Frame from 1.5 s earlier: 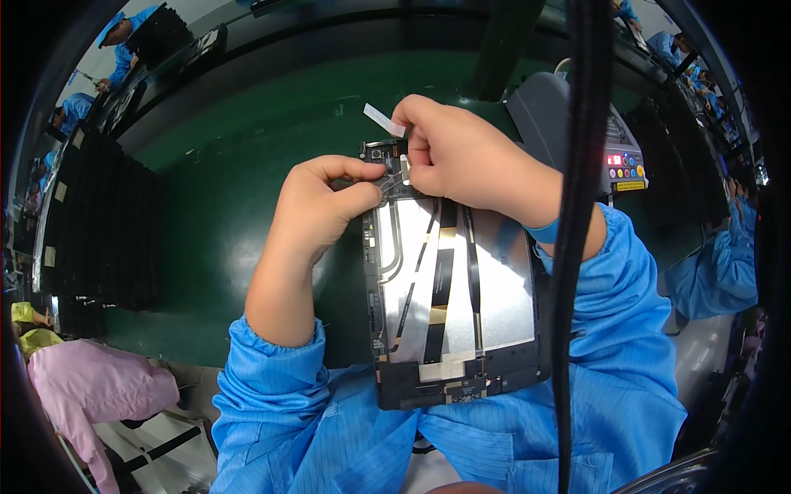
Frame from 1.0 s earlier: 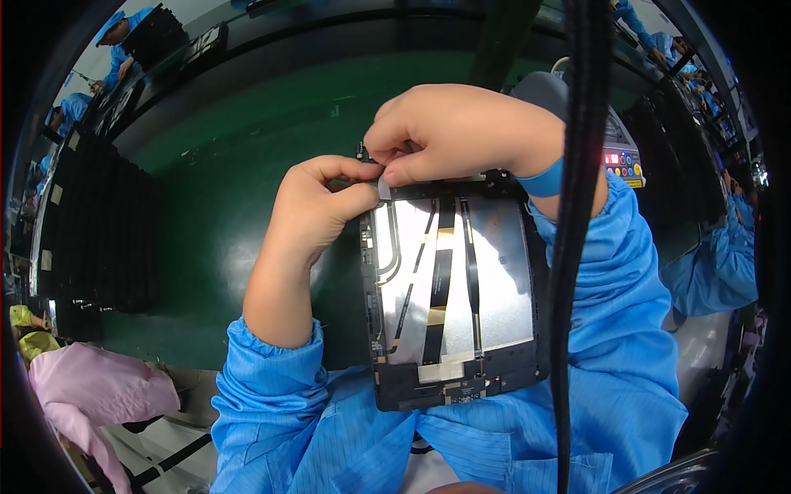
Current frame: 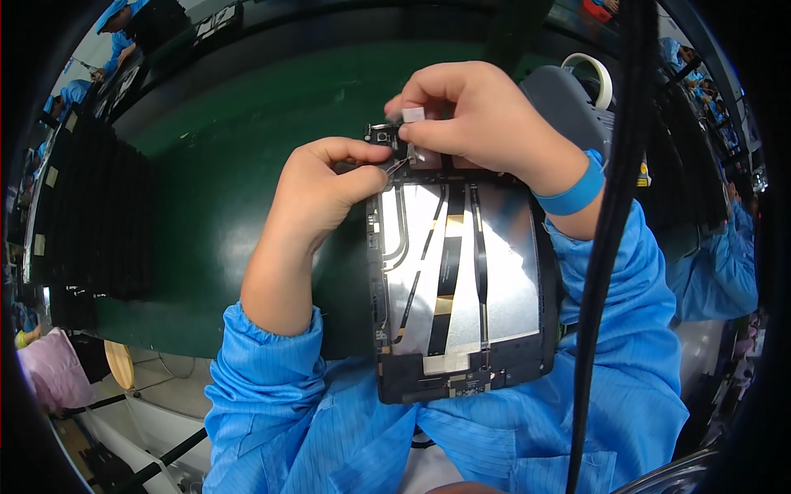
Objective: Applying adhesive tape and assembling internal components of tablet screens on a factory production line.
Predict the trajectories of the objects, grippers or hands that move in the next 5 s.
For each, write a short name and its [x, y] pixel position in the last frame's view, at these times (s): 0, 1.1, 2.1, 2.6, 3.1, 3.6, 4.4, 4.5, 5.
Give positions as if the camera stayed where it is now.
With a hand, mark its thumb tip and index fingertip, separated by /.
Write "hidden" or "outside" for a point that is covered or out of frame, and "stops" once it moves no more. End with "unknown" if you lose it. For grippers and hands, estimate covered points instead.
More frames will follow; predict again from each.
short white adhesive tape strip: [413, 116] [411, 128] [393, 151] [398, 144] [393, 159] [394, 163] [400, 149] [405, 151] [401, 160]
right hand: [409, 137]/[413, 126] [402, 159]/[421, 141] [394, 165]/[399, 139] [401, 159]/[406, 120] [397, 162]/[397, 142] [386, 144]/[386, 136] [402, 121]/[396, 122] [411, 122]/[399, 125] [404, 145]/[408, 135]

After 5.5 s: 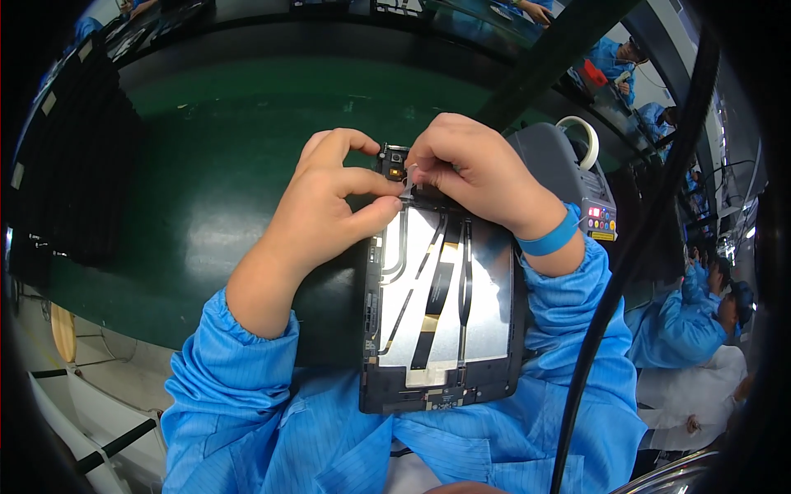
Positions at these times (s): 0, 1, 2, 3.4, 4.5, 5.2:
tablet screen assembly with silver back: [445, 287] [445, 287] [445, 287] [445, 287] [445, 287] [425, 286]
left hand: [387, 206]/[392, 190] [397, 224]/[396, 191] [388, 226]/[390, 192] [390, 214]/[391, 199] [417, 227]/[414, 175] [475, 253]/[504, 216]
right hand: [422, 176]/[422, 171] [407, 177]/[419, 164] [412, 159]/[417, 152] [404, 155]/[414, 155] [390, 155]/[403, 142] [613, 227]/[608, 219]

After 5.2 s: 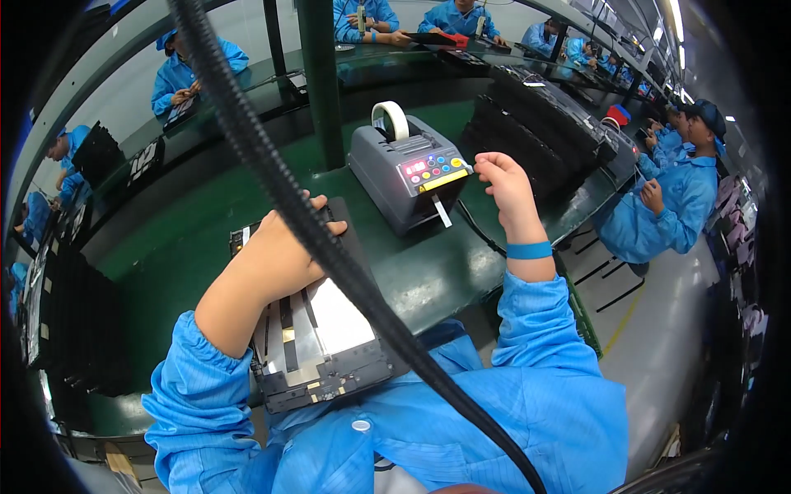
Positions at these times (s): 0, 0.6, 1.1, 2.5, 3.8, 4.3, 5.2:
tablet screen assembly with silver back: [311, 309] [310, 309] [309, 312] [204, 306] stops
short white adhesive tape strip: hidden hidden hidden hidden [240, 267] [239, 286] [240, 245]
left hand: [328, 266]/[338, 226] [282, 291]/[282, 258] [246, 317]/[272, 301] [261, 323]/[241, 293] [280, 312]/[270, 298] [283, 314]/[275, 302] [271, 284]/[268, 281]
right hand: [477, 161]/[473, 157] [458, 211]/[458, 212] [370, 336]/[372, 273] [455, 219]/[451, 225] [279, 272]/[258, 267] [279, 282]/[253, 283] [275, 269]/[258, 253]

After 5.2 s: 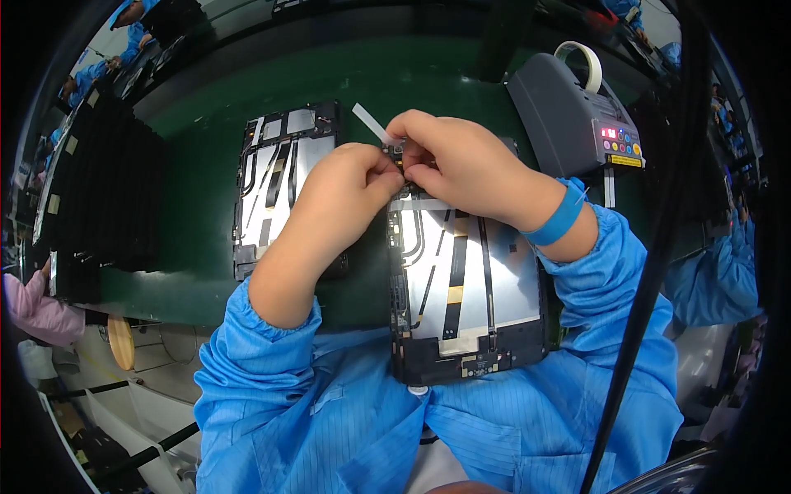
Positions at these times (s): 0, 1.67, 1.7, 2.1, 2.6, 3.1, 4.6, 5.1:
short white adhesive tape strip: [371, 123] [367, 144] [368, 144] [366, 147] [374, 135] [403, 127] [406, 117] [411, 126]
left hand: [393, 185]/[387, 180] [397, 225]/[397, 207] [397, 226]/[397, 208] [400, 223]/[398, 204] [399, 218]/[402, 200] [396, 214]/[397, 205] [399, 215]/[418, 180] [398, 217]/[411, 178]
right hand: [409, 170]/[394, 143] [405, 169]/[391, 151] [406, 169]/[392, 150] [406, 175]/[387, 151] [406, 174]/[397, 149] [417, 169]/[415, 137] [419, 157]/[417, 126] [440, 154]/[436, 132]

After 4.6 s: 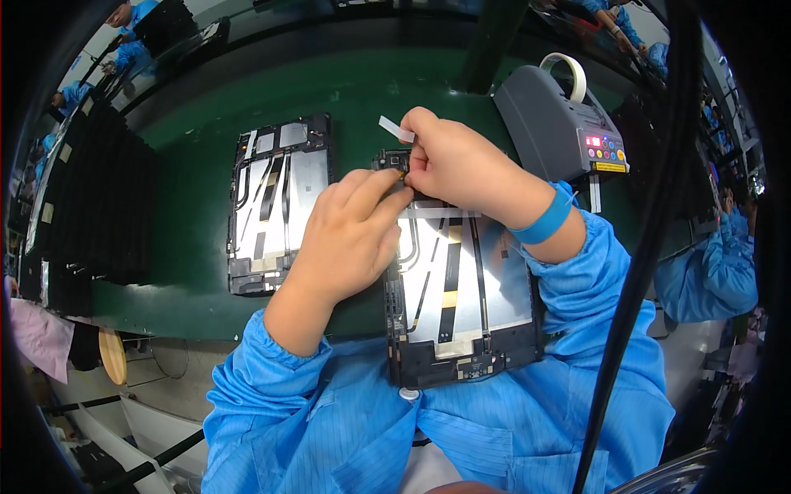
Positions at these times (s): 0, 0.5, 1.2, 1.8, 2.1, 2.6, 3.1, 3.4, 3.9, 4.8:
short white adhesive tape strip: [397, 130] [401, 139] [399, 158] [433, 163] [431, 163] [426, 167] [420, 166] [412, 172] [411, 169] [406, 170]
left hand: [392, 226]/[409, 192] [390, 228]/[402, 190] [415, 246]/[400, 192] [405, 237]/[396, 193] [400, 235]/[396, 193] stops
right hand: [409, 170]/[407, 138] [430, 166]/[426, 144] [408, 186]/[430, 165] [421, 188]/[444, 172] [418, 191]/[441, 173] [411, 189]/[436, 175] [412, 188]/[429, 174] [419, 181]/[420, 161] [415, 152]/[421, 152] [406, 148]/[420, 127]

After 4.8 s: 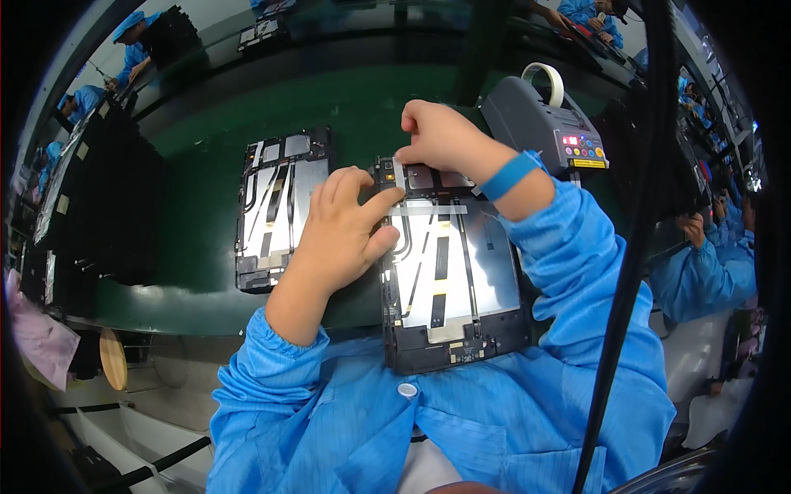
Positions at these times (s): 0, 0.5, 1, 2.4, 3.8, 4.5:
tablet screen assembly with silver back: [450, 261] [450, 261] [436, 246] [206, 240] stops
short white adhesive tape strip: [399, 175] [404, 174] [375, 151] hidden hidden hidden
short white adhesive tape strip: hidden hidden hidden [579, 193] [444, 306] [518, 214]
left hand: [393, 231]/[393, 197] [399, 244]/[379, 188] [385, 286]/[346, 214] [418, 321]/[368, 255] [419, 315]/[411, 309] [396, 268]/[392, 225]
right hand: [400, 156]/[412, 138] [485, 158]/[476, 129] [521, 296]/[508, 221] [542, 243]/[545, 221] [456, 312]/[459, 303] [502, 230]/[498, 221]

